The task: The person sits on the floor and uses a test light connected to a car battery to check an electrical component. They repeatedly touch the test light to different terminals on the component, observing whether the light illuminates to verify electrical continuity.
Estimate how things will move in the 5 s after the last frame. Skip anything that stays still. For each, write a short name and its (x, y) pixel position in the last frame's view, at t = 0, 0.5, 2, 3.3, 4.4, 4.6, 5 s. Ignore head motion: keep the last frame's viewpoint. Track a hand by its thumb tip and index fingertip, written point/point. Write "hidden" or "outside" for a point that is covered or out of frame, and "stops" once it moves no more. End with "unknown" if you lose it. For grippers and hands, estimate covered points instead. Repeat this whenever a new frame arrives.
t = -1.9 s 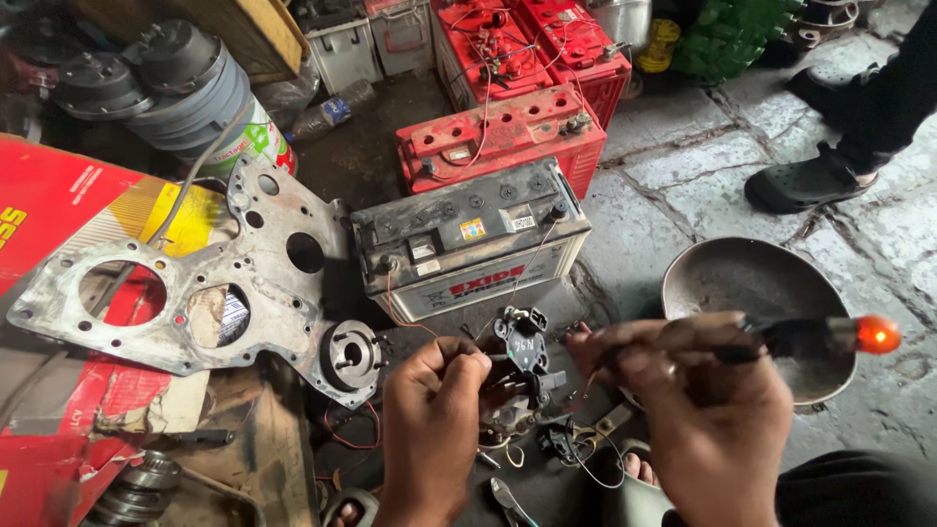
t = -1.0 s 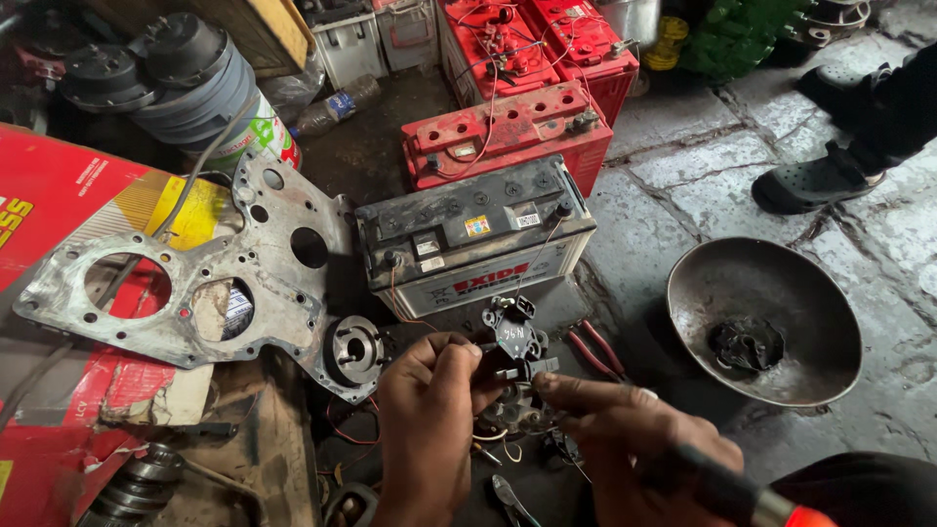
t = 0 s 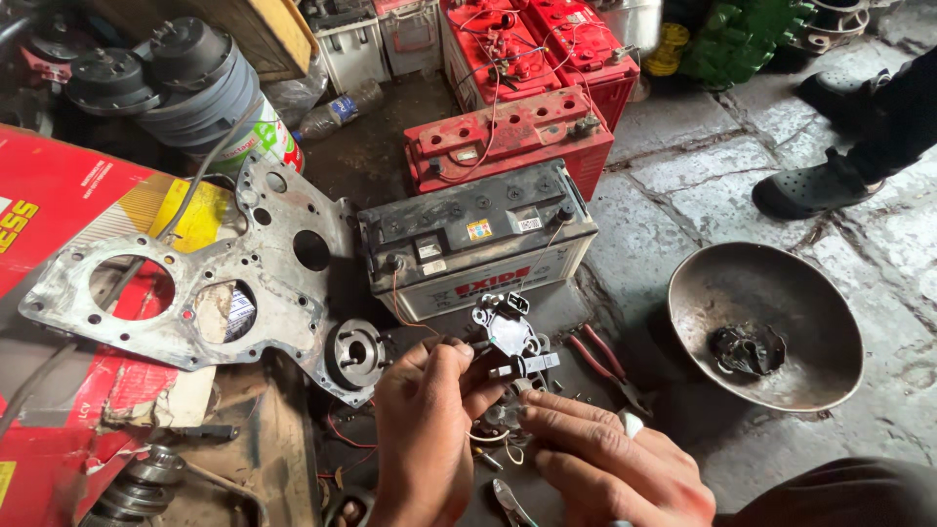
test light with orange bulb: hidden hidden (804, 441) (684, 294) hidden hidden hidden
black voltage regulator: (509, 335) (511, 337) (542, 357) (569, 379) outside outside outside
left hand: (456, 349)/(473, 352) (456, 348)/(473, 355) (489, 359)/(498, 358) (512, 374)/(528, 381) outside outside outside
right hand: (547, 441)/(549, 441) (586, 486)/(562, 440) (658, 380)/(673, 377) (635, 354)/(608, 333) outside outside (424, 451)/(433, 441)

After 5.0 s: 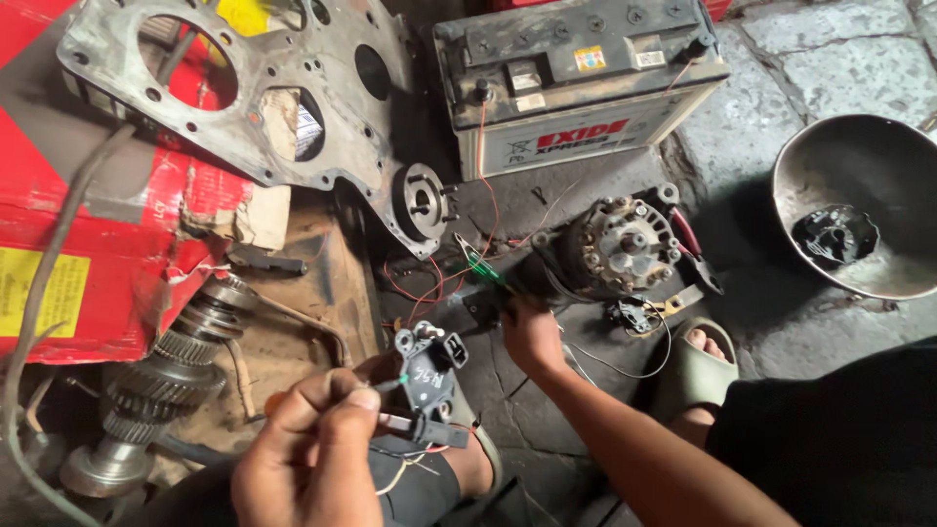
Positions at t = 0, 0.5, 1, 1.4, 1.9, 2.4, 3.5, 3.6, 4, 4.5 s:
black voltage regulator: (426, 382) (351, 393) (379, 393) (408, 341) (491, 299) (522, 353) (568, 368) stops
white wire with alligator clip: (464, 247) (464, 247) (464, 242) (501, 289) (548, 347) (565, 359) (510, 357) (516, 358) (530, 368) (530, 372)
left hand: (366, 401)/(365, 392) (265, 403)/(267, 394) (289, 406)/(295, 393) (342, 366)/(348, 357) (437, 295)/(451, 304) (493, 315)/(489, 317) (518, 346)/(521, 347) (522, 345)/(524, 347) (536, 356)/(537, 357) (533, 363)/(533, 361)
right hand: (500, 306)/(508, 298) (452, 254)/(477, 221) (450, 252)/(476, 204) (488, 328)/(499, 313) (543, 371)/(549, 352) (550, 361)/(539, 375) (545, 365)/(565, 370) (534, 376)/(555, 378) (537, 384)/(549, 386) (529, 383)/(540, 381)

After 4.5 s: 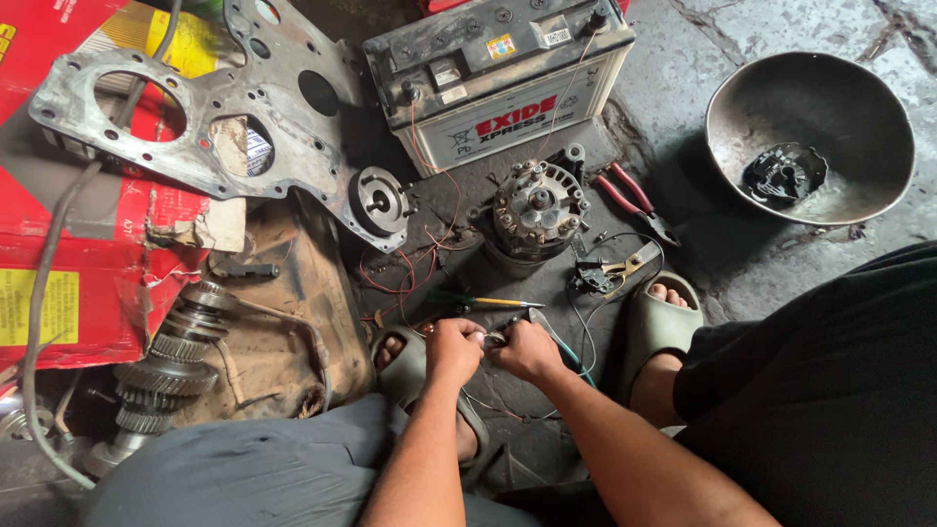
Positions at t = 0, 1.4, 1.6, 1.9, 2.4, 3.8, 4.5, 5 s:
black voltage regulator: (508, 331) (508, 331) (508, 331) (508, 331) (508, 331) (508, 331) (511, 318) (476, 270)
white wire with alligator clip: (490, 338) (490, 325) (494, 298) (511, 298) (496, 332) (514, 350) stops
left hand: (486, 328)/(488, 326) (446, 293)/(443, 296) (459, 287)/(457, 309) (463, 281)/(480, 307) (466, 271)/(493, 291) (492, 339)/(491, 349) (512, 320)/(485, 315) (457, 299)/(451, 300)
right hand: (487, 347)/(500, 345) (477, 340)/(470, 330) (480, 308)/(476, 301) (522, 297)/(539, 277) (466, 380)/(471, 389) (903, 129)/(866, 141) outside outside

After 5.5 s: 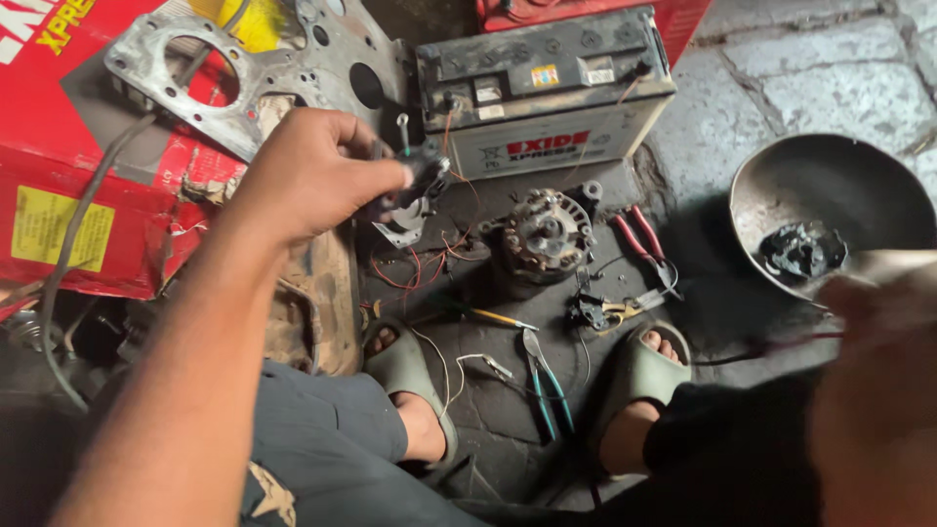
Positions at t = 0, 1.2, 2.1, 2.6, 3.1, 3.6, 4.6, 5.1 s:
test light with orange bulb: hidden hidden (460, 244) (477, 182) (662, 164) outside outside outside
black voltage regulator: (414, 179) outside outside (331, 31) (354, 44) (511, 38) outside outside
left hand: (402, 177)/(384, 178) outside/(207, 16) (220, 1)/(244, 8) (345, 29)/(352, 28) (363, 50)/(370, 47) (486, 66)/(515, 45) (565, 73)/(557, 38) (578, 64)/(562, 20)
right hand: (923, 337)/(919, 297) (402, 214)/(420, 200) (437, 262)/(436, 266) (452, 226)/(450, 232) (598, 181)/(594, 176) (879, 21)/(847, 17) (691, 100)/(678, 71) (709, 65)/(689, 51)

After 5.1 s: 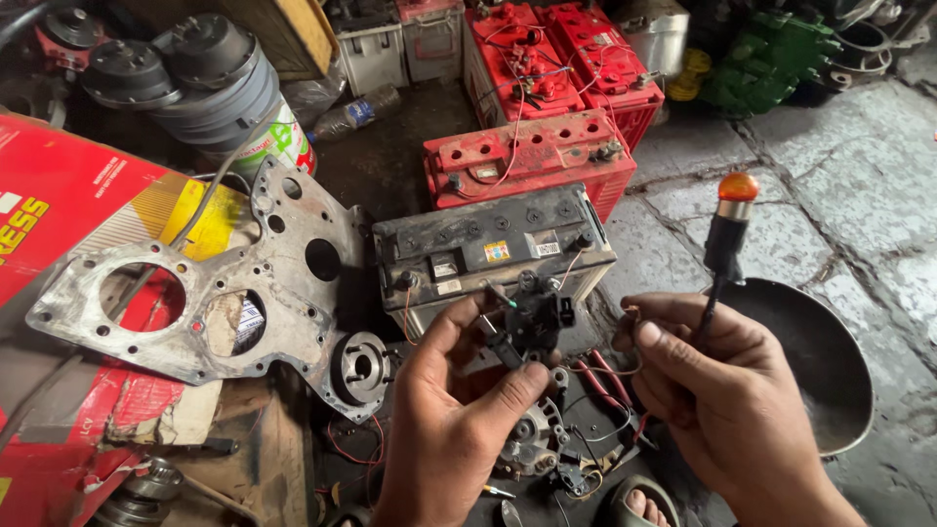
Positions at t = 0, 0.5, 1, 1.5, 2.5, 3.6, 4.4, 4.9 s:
test light with orange bulb: (725, 246) (650, 302) (721, 287) (655, 305) (603, 340) (568, 302) (601, 287) (596, 291)
black voltage regulator: (530, 321) (529, 306) (552, 330) (556, 383) (557, 407) (549, 379) (563, 363) (565, 374)
left hand: (540, 364)/(518, 305) (538, 360)/(506, 309) (528, 369)/(525, 326) (544, 374)/(549, 362) (542, 372)/(553, 378) (480, 343)/(501, 342) (499, 345)/(514, 333) (503, 347)/(523, 337)
right hand: (657, 333)/(636, 312) (593, 382)/(580, 349) (644, 363)/(638, 346) (610, 376)/(599, 360) (582, 394)/(577, 374) (544, 398)/(536, 370) (572, 379)/(562, 359) (568, 375)/(564, 382)

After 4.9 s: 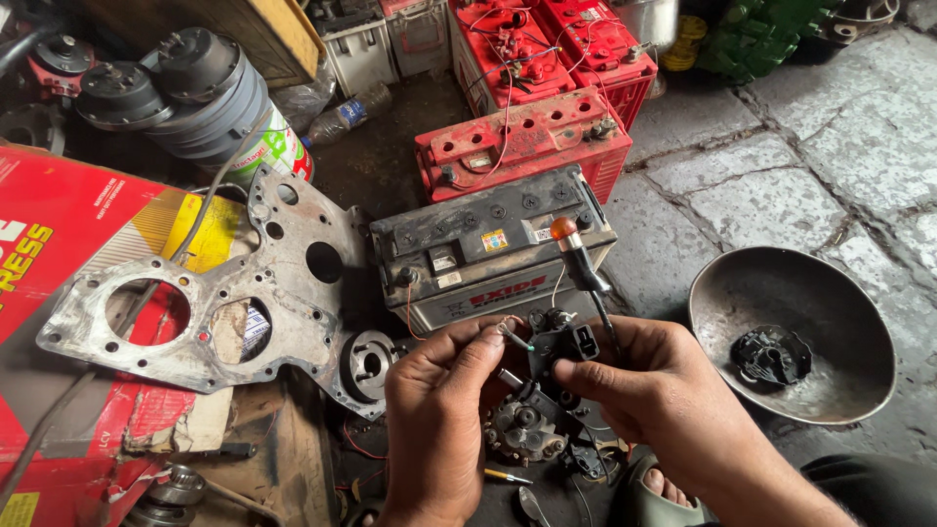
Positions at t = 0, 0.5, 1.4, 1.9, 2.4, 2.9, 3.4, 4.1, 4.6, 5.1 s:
test light with orange bulb: (583, 272) (577, 274) (754, 199) (797, 273) (806, 309) (826, 315) (848, 309) (862, 373) (809, 376) (834, 458)
black voltage regulator: (556, 359) (551, 358) (534, 368) (532, 361) (539, 367) (546, 367) (556, 372) (519, 341) (518, 336) (512, 335)
left hand: (491, 335)/(512, 324) (490, 341)/(505, 339) (482, 336)/(495, 341) (477, 335)/(497, 338) (480, 338)/(505, 338) (497, 350)/(506, 357) (501, 346)/(518, 359) (470, 326)/(490, 335) (469, 326)/(501, 339) (464, 324)/(492, 332)
right hand: (558, 359)/(556, 366) (553, 367)/(551, 356) (659, 296)/(647, 277) (632, 319)/(666, 297) (620, 328)/(658, 310) (632, 326)/(670, 310) (644, 324)/(684, 307) (625, 373)/(671, 371) (596, 383)/(629, 372) (596, 391)/(636, 395)

